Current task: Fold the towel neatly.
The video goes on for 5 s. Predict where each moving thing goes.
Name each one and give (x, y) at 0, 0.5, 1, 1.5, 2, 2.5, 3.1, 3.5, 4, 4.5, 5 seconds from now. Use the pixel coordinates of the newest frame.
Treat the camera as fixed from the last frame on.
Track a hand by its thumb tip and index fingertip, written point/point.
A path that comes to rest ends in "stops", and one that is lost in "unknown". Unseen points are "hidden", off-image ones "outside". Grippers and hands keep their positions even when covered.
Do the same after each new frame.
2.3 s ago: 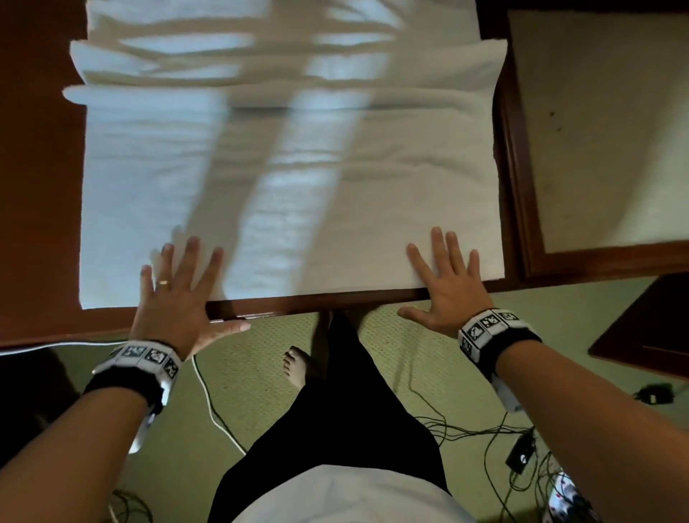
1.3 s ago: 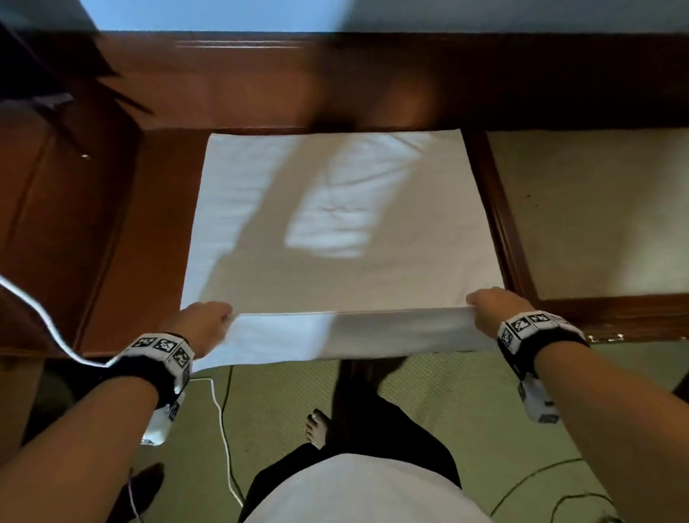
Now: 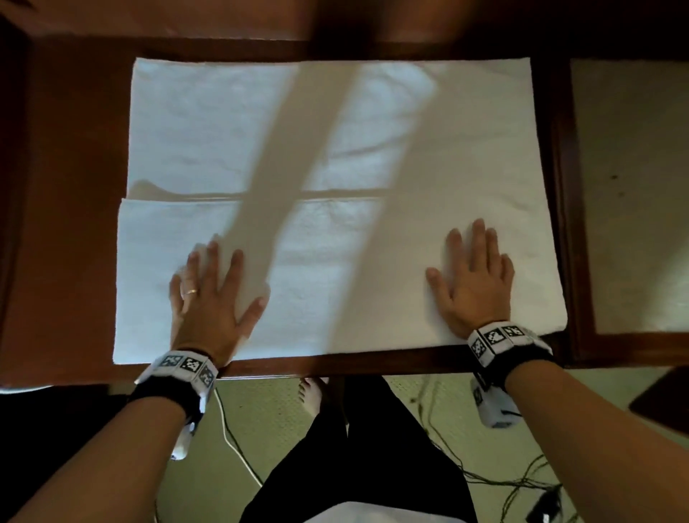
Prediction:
white hotel towel with gold lettering: (339, 207) (339, 207) (339, 207) (339, 207) (339, 207) (339, 207) (339, 207) (345, 216) (356, 212) (348, 269) (332, 352)
left hand: (261, 297)/(238, 253) (287, 305)/(268, 262) (307, 285)/(297, 240) (248, 308)/(229, 265) (277, 328)/(259, 284) (268, 332)/(255, 294) (251, 170)/(237, 149) (257, 136)/(251, 95) (246, 112)/(245, 110) (197, 130)/(187, 132) (220, 396)/(220, 376)
right hand: (433, 271)/(453, 233) (439, 255)/(447, 216) (372, 277)/(378, 235) (370, 276)/(377, 233) (483, 330)/(500, 296) (429, 331)/(439, 291) (447, 185)/(443, 176) (463, 134)/(460, 99) (458, 131)/(463, 127) (493, 145)/(498, 142) (515, 372)/(511, 351)

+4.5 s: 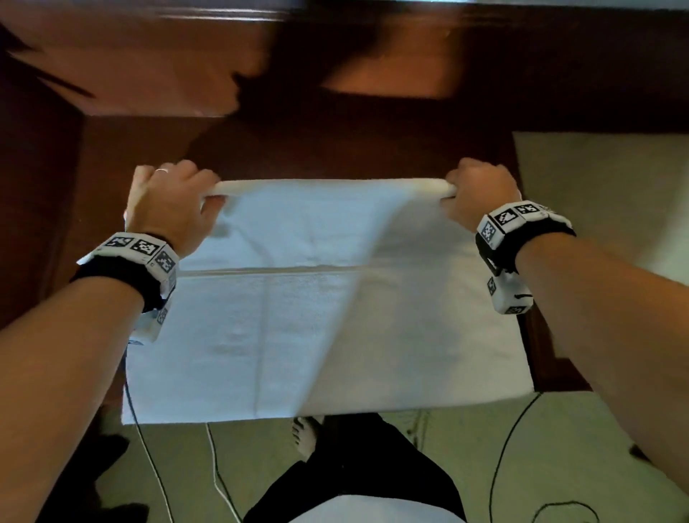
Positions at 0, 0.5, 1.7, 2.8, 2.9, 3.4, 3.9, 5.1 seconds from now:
white hotel towel with gold lettering: (325, 293) (315, 366) (317, 273) (325, 281) (325, 281) (325, 281) (310, 279) (432, 209)
left hand: (214, 189)/(206, 191) (216, 415)/(217, 395) (242, 336)/(252, 299) (206, 308)/(204, 281) (259, 309)/(257, 272) (259, 295)/(246, 256) (273, 304)/(259, 270) (303, 283)/(292, 295)
right hand: (447, 199)/(451, 196) (482, 393)/(477, 373) (499, 328)/(486, 308) (364, 330)/(363, 314) (358, 332)/(350, 305) (328, 289)/(339, 259) (472, 306)/(484, 294) (561, 107)/(578, 92)

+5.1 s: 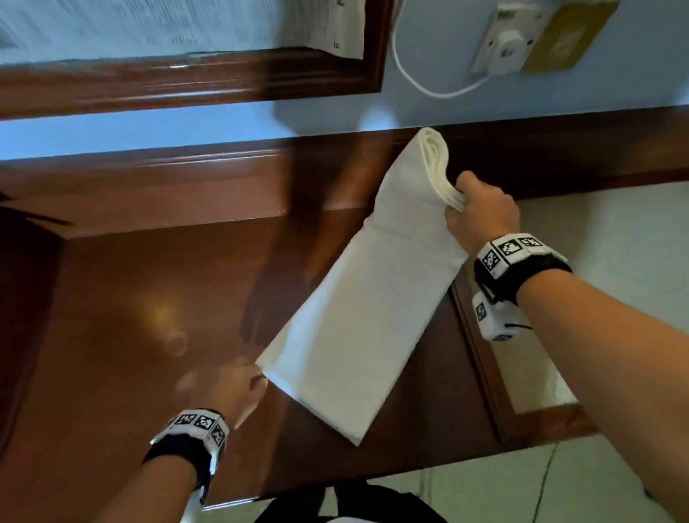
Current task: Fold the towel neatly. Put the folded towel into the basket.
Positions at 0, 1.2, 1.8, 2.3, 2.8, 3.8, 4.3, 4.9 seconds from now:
white hotel towel with gold lettering: (368, 297) (363, 330) (368, 337) (370, 338) (370, 338) (382, 383) outside outside
left hand: (265, 376)/(258, 387) (298, 389)/(304, 373) (295, 429)/(313, 412) (352, 385)/(356, 342) (362, 317)/(360, 280) (353, 366)/(337, 359) outside outside
right hand: (451, 208)/(460, 198) (409, 430)/(405, 411) (423, 460)/(423, 437) (367, 387)/(378, 351) (382, 324)/(395, 293) (408, 391)/(431, 400) outside outside

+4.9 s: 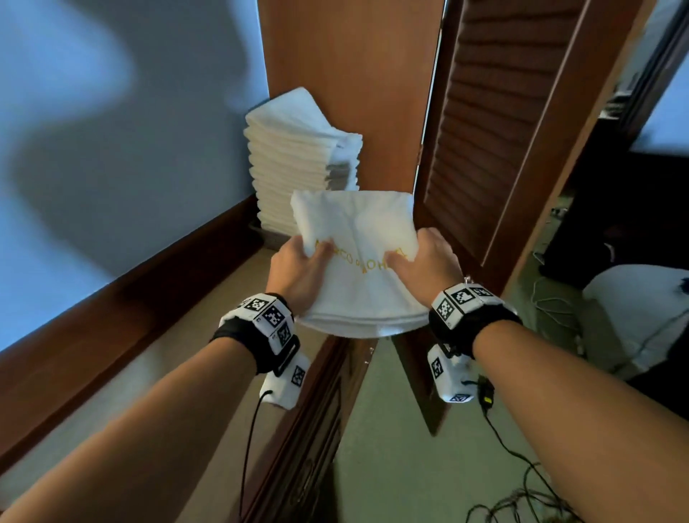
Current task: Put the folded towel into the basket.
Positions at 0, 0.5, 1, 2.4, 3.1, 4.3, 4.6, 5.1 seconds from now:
white hotel towel with gold lettering: (357, 261) (373, 155) (347, 92) (308, 102) (310, 98) (309, 108) stops
left hand: (330, 237)/(321, 250) (356, 140)/(350, 152) (342, 89)/(336, 98) (320, 112)/(320, 120) (322, 130)/(324, 131) (301, 107)/(289, 100) (297, 116)/(285, 112) (297, 116)/(291, 102)
right hand: (388, 252)/(411, 251) (398, 148)/(416, 148) (365, 84)/(379, 84) (334, 110)/(341, 114) (320, 109)/(326, 110) (318, 114)/(315, 116) (319, 133)/(310, 126) (322, 119)/(308, 133)

